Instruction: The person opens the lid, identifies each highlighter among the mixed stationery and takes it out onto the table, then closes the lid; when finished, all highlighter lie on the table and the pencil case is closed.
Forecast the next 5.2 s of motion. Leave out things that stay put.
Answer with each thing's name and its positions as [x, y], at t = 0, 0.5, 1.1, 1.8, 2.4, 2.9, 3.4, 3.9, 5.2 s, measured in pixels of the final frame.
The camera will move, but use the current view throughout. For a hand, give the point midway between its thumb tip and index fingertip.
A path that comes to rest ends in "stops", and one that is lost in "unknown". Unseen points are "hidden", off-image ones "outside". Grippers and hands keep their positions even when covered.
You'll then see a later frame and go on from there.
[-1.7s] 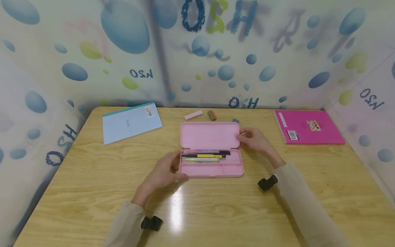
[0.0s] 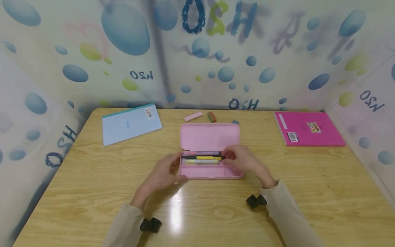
yellow and black pen: [204, 158] [205, 158] [207, 156] [216, 153] [236, 143] [255, 142] [266, 143] [259, 148] [263, 151]
right hand: [220, 159] [219, 160] [223, 154] [233, 147] [253, 139] [274, 140] [284, 141] [276, 145] [278, 150]

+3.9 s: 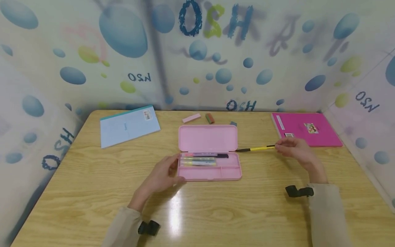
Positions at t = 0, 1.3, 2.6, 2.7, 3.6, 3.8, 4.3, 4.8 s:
right hand: [274, 146] [276, 151] [260, 133] [257, 134] [217, 143] [215, 149] [211, 160] [211, 165]

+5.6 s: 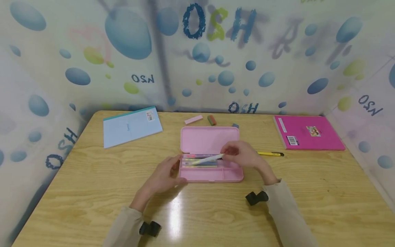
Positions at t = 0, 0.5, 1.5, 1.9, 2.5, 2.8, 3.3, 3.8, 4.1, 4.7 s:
white highlighter with yellow tip: [207, 160] [213, 158] [230, 146] [250, 147] [264, 149] [262, 153] [263, 154] [262, 156] stops
right hand: [219, 156] [225, 151] [244, 140] [263, 143] [278, 146] [274, 149] [276, 152] [275, 156] stops

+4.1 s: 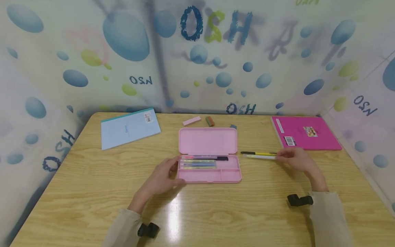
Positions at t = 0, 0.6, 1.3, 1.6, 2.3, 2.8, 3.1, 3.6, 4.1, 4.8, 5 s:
right hand: [273, 158] [272, 159] [272, 144] [252, 137] [220, 149] [213, 157] [211, 158] [210, 160] [211, 163] [215, 158] [217, 154]

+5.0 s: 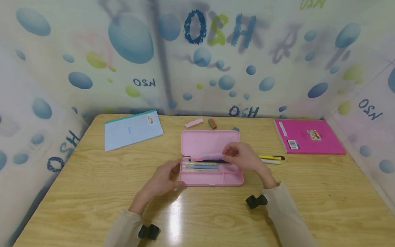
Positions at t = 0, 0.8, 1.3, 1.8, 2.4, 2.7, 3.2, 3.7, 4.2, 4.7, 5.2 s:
lilac highlighter with pink tip: [207, 157] [216, 150] [223, 146] [252, 147] [267, 162] [267, 162] stops
right hand: [220, 157] [228, 147] [239, 143] [266, 147] [283, 160] [281, 162] [280, 164] [279, 166] [279, 165] [266, 145] [231, 141]

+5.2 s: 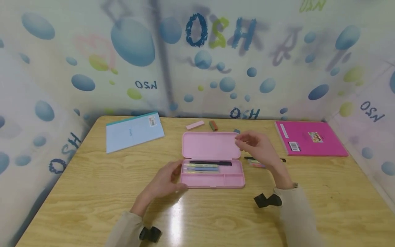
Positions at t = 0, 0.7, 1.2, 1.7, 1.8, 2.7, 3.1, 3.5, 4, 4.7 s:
pale yellow highlighter: [202, 172] [202, 172] [202, 172] [202, 172] [202, 172] [202, 172] [202, 170] [202, 168] [203, 167] [221, 155]
right hand: [232, 142] [219, 156] [216, 166] [213, 170] [213, 171] [213, 173] [212, 170] [212, 167] [213, 163] [234, 152]

